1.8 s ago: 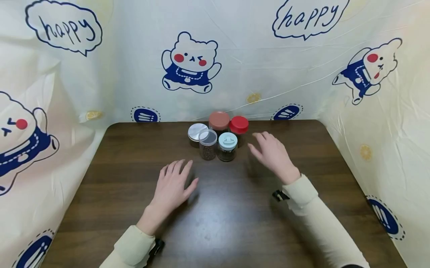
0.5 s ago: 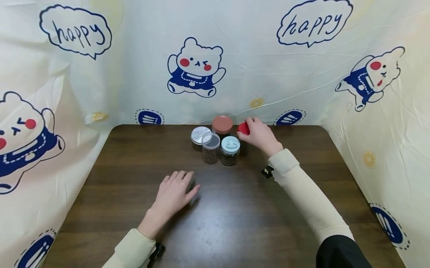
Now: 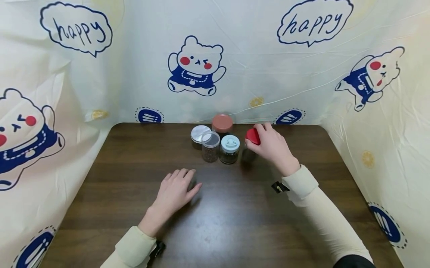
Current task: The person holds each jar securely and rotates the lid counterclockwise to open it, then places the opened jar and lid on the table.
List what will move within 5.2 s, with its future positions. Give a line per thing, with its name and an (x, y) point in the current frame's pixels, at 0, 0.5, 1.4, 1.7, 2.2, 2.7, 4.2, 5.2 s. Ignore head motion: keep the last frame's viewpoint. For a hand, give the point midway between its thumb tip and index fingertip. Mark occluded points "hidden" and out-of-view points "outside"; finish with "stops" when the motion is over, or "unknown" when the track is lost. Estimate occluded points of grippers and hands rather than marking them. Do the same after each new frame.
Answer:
red screw lid: (254, 136) (248, 153) (237, 167) (236, 168) (235, 171) (232, 171) stops
tall clear plastic jar: (251, 153) (238, 167) (223, 179) (220, 179) (223, 184) (225, 186) (221, 187) (221, 187)
left hand: (191, 178) (194, 178) (202, 179) (212, 180) (221, 183) stops
right hand: (244, 134) (240, 150) (228, 164) (227, 165) (226, 169) (224, 165) (215, 172) (217, 172)

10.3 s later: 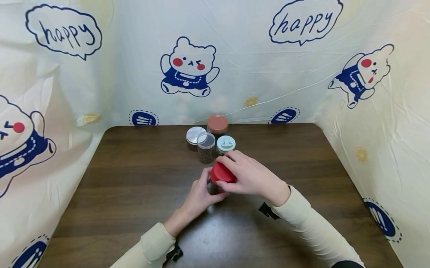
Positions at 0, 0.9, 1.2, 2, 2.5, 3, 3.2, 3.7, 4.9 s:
red screw lid: (223, 173) (223, 172) (223, 173) (223, 173) (223, 173) (224, 172) (224, 172) (224, 172) (277, 138)
tall clear plastic jar: (216, 188) (217, 189) (217, 189) (217, 189) (218, 189) (218, 189) (218, 189) (218, 189) (222, 178)
right hand: (211, 173) (210, 173) (210, 174) (209, 173) (211, 173) (210, 172) (210, 172) (209, 169) (268, 137)

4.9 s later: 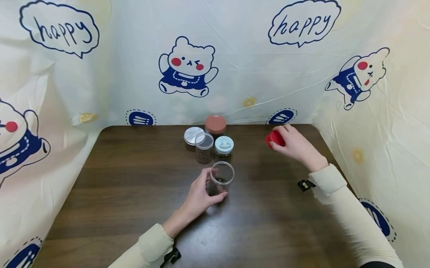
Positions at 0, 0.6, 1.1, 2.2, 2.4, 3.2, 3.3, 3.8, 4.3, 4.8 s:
red screw lid: (275, 139) (284, 140) (283, 144) (287, 145) stops
tall clear plastic jar: (220, 179) (219, 179) (216, 179) (213, 176) (212, 176) (209, 173) (206, 171) (162, 144) (134, 135) (132, 135)
left hand: (215, 183) (213, 183) (211, 183) (207, 180) (207, 180) (204, 177) (201, 175) (157, 147) (128, 138) (125, 137)
right hand: (267, 138) (277, 140) (277, 143) (256, 151) (246, 158) (239, 171) (239, 172) (242, 172) stops

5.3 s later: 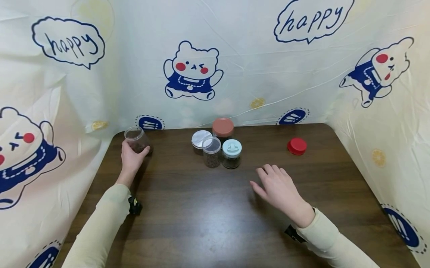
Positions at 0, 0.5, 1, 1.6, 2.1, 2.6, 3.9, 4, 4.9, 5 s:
glass jar with light blue lid: (232, 153) (232, 153) (232, 153) (232, 153) (232, 153) (230, 154) (234, 158) (233, 159) (229, 181) (229, 182)
left hand: (132, 143) (126, 151) (160, 157) (197, 176) (199, 181) (199, 180) (201, 186) (202, 186) (206, 190) (206, 190)
right hand: (250, 178) (250, 178) (248, 179) (246, 178) (237, 169) (223, 149) (228, 151) (228, 152) (225, 172) (225, 172)

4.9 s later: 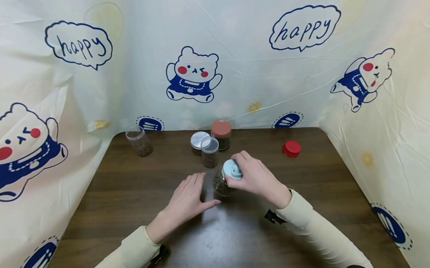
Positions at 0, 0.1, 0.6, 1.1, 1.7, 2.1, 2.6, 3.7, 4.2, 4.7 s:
left hand: (205, 187) (205, 187) (217, 182) (221, 181) (220, 182) (220, 181) (219, 181) (221, 182) stops
right hand: (224, 169) (224, 169) (222, 170) (222, 171) (220, 168) (216, 175) stops

